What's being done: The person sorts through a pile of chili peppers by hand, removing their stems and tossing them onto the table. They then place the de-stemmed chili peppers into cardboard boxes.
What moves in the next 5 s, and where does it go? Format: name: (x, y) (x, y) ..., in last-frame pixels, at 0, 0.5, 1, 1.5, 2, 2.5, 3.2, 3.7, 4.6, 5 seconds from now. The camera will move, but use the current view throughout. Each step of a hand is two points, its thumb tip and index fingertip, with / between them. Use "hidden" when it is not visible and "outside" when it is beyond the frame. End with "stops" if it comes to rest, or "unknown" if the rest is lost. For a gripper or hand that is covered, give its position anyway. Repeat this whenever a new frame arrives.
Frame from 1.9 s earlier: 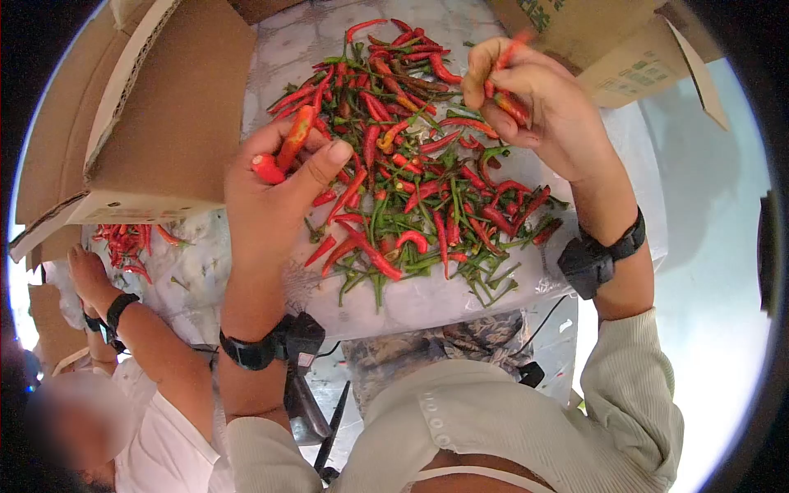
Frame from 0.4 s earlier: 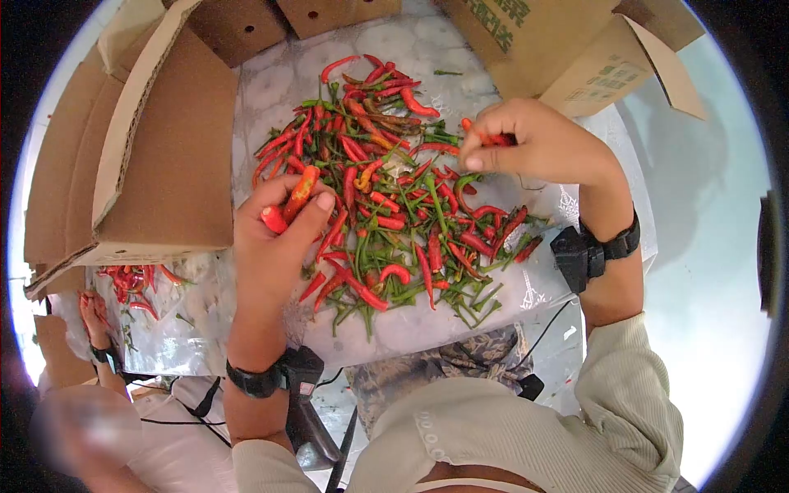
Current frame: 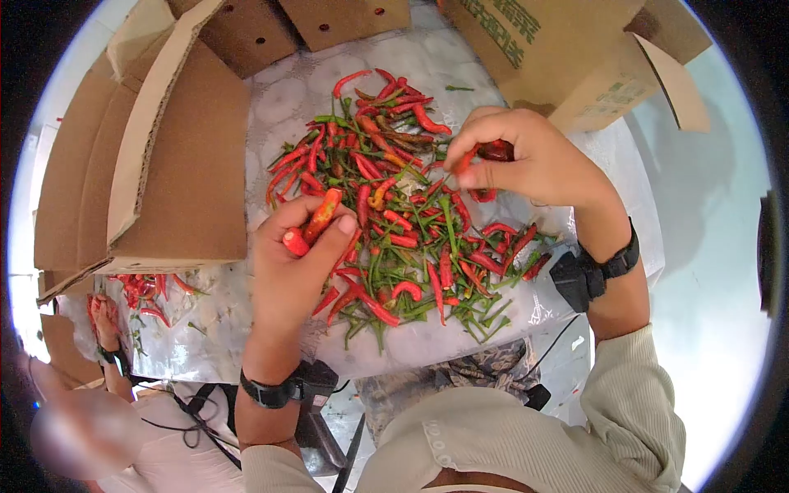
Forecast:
bunch of red and orange chilies: (313, 223) (338, 243) (308, 236) (336, 234) (302, 218) (328, 229) (316, 207) (324, 187) (311, 209) (356, 141)
handful of dark red chilies: (488, 154) (419, 202) (416, 215) (391, 210) (432, 193) (391, 200) (411, 158) (419, 129) (380, 184) (375, 188)
left hand: (348, 222)/(337, 204) (387, 258)/(363, 218) (354, 233)/(335, 209) (381, 242)/(359, 213) (346, 210)/(334, 205) (379, 238)/(360, 214) (272, 173)/(324, 163) (267, 154)/(343, 123) (250, 170)/(329, 138) (248, 170)/(321, 127)
right hand: (459, 181)/(457, 162) (381, 241)/(397, 223) (386, 243)/(399, 233) (372, 246)/(371, 233) (408, 145)/(381, 182) (375, 212)/(370, 221) (359, 185)/(367, 176) (368, 128)/(392, 140) (335, 119)/(337, 165) (328, 174)/(348, 157)

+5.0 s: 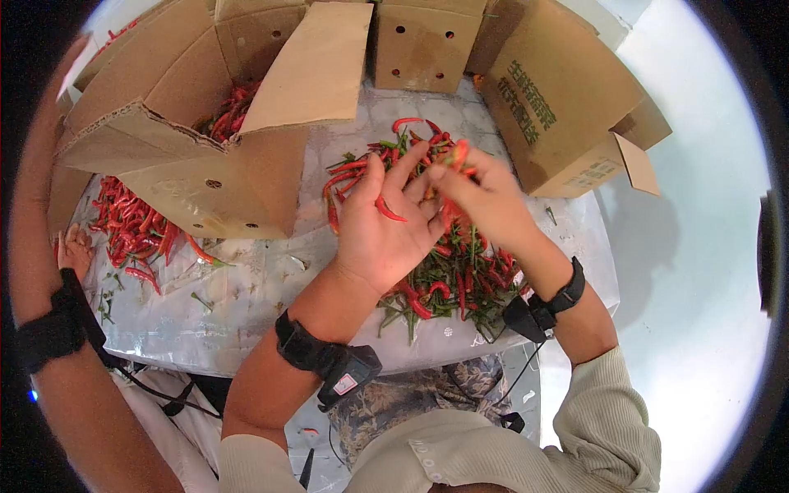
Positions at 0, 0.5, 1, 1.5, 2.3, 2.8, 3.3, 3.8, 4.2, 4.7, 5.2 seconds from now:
bunch of red and orange chilies: (452, 163) (453, 173) (406, 183) (616, 142) hidden hidden hidden hidden hidden hidden hidden
handful of dark red chilies: (456, 197) (452, 196) (521, 181) (602, 167) hidden hidden hidden hidden hidden hidden hidden
left hand: (369, 152)/(430, 145) (372, 146)/(421, 134) (345, 146)/(389, 143) (391, 152)/(439, 158) (448, 189)/(435, 169) (470, 252)/(459, 208) (419, 204)/(419, 190) (427, 233)/(431, 210) (415, 202)/(420, 192) (403, 191)/(388, 191) (402, 187)/(398, 172)
right hand: (431, 177)/(436, 173) (429, 168)/(430, 182) (380, 207)/(385, 200) (604, 136)/(592, 135) (620, 94)/(615, 87) (499, 301)/(492, 249) (501, 184)/(490, 182) (456, 236)/(458, 217) (492, 195)/(487, 176) (461, 237)/(457, 215) (466, 213)/(473, 201)

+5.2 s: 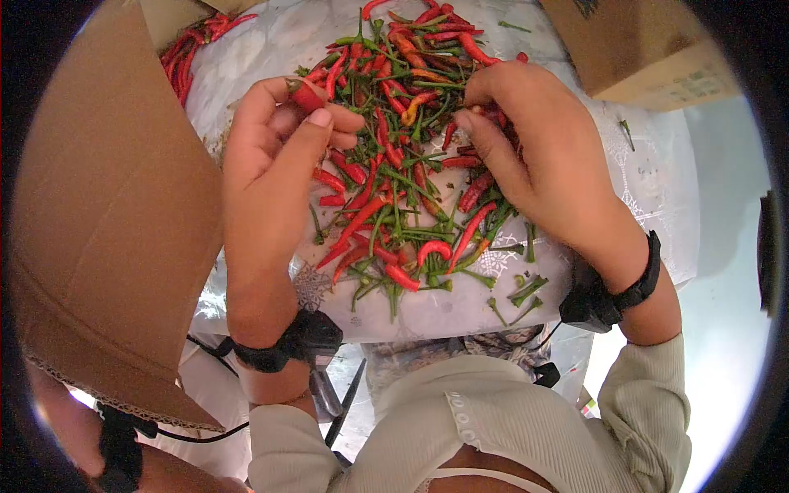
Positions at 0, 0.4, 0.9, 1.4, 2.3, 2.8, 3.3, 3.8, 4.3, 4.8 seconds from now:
long green-orange chili with red tip: hidden hidden (406, 122) (368, 139) (258, 88) hidden hidden hidden hidden hidden
small curved orange chili: (418, 106) (418, 106) (418, 106) (418, 106) (418, 106) (418, 106) (418, 106) (457, 83) (423, 129) (411, 175)
left hand: (330, 114)/(326, 89) (374, 135)/(372, 110) (415, 164)/(398, 124) (417, 172)/(410, 134) (316, 105)/(316, 67) unknown
right hand: (464, 133)/(475, 111) (462, 196)/(464, 177) (465, 160)/(469, 137) (457, 183)/(463, 158) (498, 102)/(510, 84) (514, 105)/(519, 89) (533, 94)/(526, 70) (494, 90)/(495, 68) (448, 136)/(451, 115) (436, 177)/(439, 159)

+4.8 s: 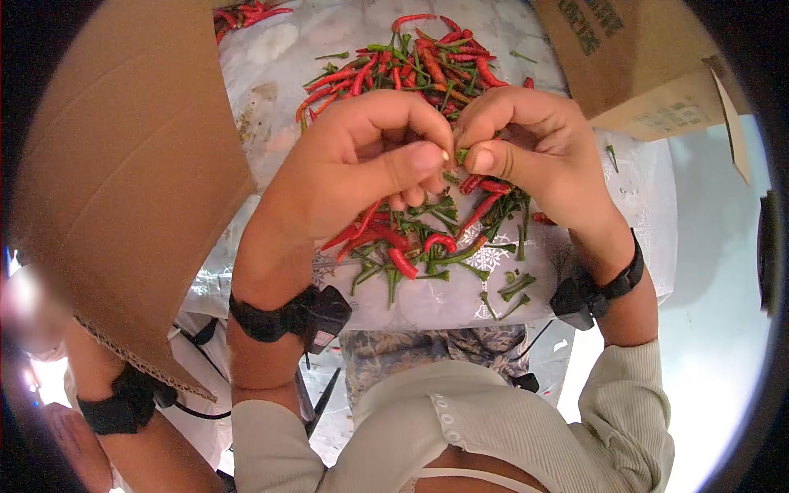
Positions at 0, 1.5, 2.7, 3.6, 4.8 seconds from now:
small bunch of red-orange chilies: hidden (393, 124) (418, 134) (408, 132) (418, 140)
left hand: (442, 151)/(442, 145) (438, 139)/(427, 145) (464, 150)/(453, 142) (435, 148)/(428, 146) (428, 168)/(422, 144)
right hand: (459, 162)/(461, 149) (455, 150)/(454, 129) (480, 152)/(487, 134) (468, 136)/(465, 121) (469, 68)/(471, 30)

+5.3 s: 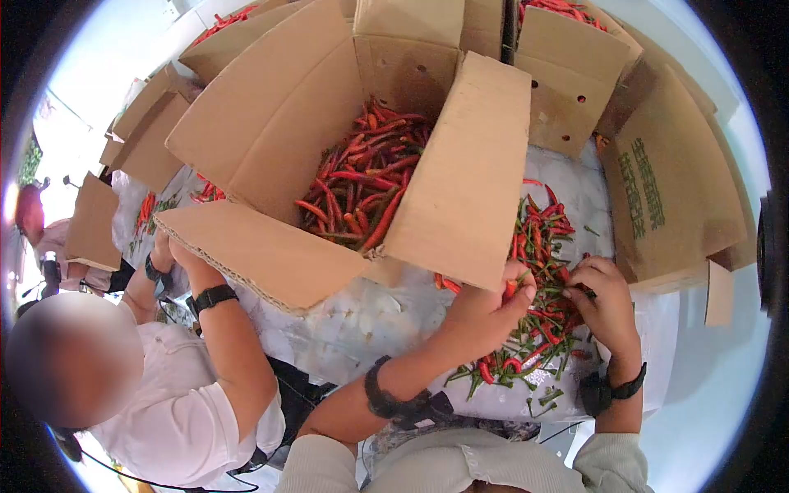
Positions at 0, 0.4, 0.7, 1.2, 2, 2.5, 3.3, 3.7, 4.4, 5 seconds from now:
small bunch of red-orange chilies: (510, 290) (480, 261) (452, 237) (479, 253) (469, 259) (472, 260) (489, 276) (492, 278) (481, 261) (487, 267)
handful of red chilies: hidden hidden hidden hidden hidden (585, 281) (613, 290) (601, 301) (587, 311) (594, 283)
left hand: (530, 293)/(526, 292) (475, 242)/(471, 238) (464, 222)/(468, 214) (502, 242)/(505, 231) (494, 238)/(499, 231) (502, 260)/(486, 257) (511, 271)/(499, 269) (514, 274)/(501, 272) (506, 256)/(493, 258) (510, 259)/(500, 266)
right hand: (571, 296)/(575, 278) (573, 294)/(576, 274) (575, 240)/(580, 210) (529, 229)/(519, 219) (566, 299)/(559, 286) (601, 284)/(594, 274) (603, 294)/(602, 287) (589, 312)/(592, 290) (580, 327)/(586, 305) (592, 301)/(591, 279)

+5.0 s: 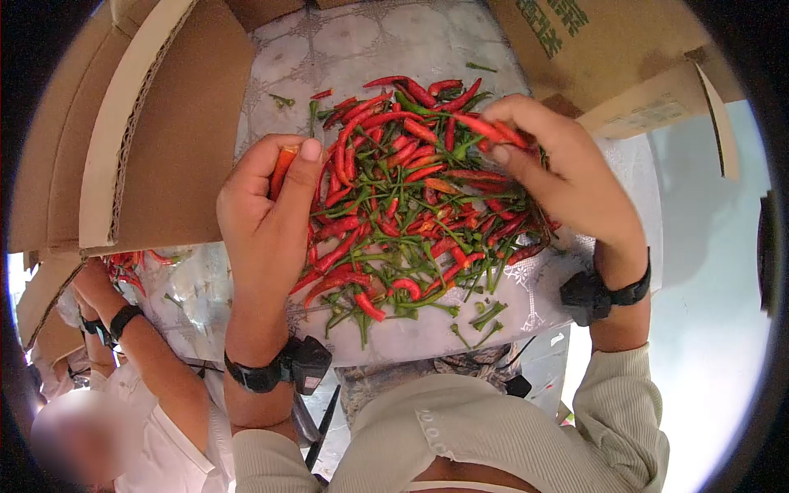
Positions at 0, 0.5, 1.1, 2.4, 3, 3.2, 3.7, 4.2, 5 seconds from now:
small bunch of red-orange chilies: (282, 171) (303, 184) (365, 230) (330, 196) (285, 166) (289, 162) (310, 194) (311, 200) (291, 192)
handful of red chilies: (496, 132) (439, 194) (417, 227) (387, 116) (446, 51) (427, 96) (433, 168) (450, 184) (704, 279)
short green chili: (415, 106) (415, 106) (415, 106) (415, 106) (415, 106) (415, 106) (375, 150) (358, 171) (573, 126)
left hand: (311, 143)/(311, 159) (340, 163)/(336, 168) (413, 238)/(400, 219) (370, 200)/(346, 205) (314, 147)/(315, 158) (319, 147)/(317, 157) (360, 190)/(356, 166) (361, 186)/(346, 165) (340, 183)/(334, 163)
right hand: (503, 161)/(487, 127) (448, 196)/(442, 164) (421, 245)/(436, 222) (394, 116)/(389, 98) (427, 77)/(423, 68) (433, 110)/(431, 85) (374, 206)/(393, 181) (397, 205)/(413, 192) (690, 231)/(662, 147)

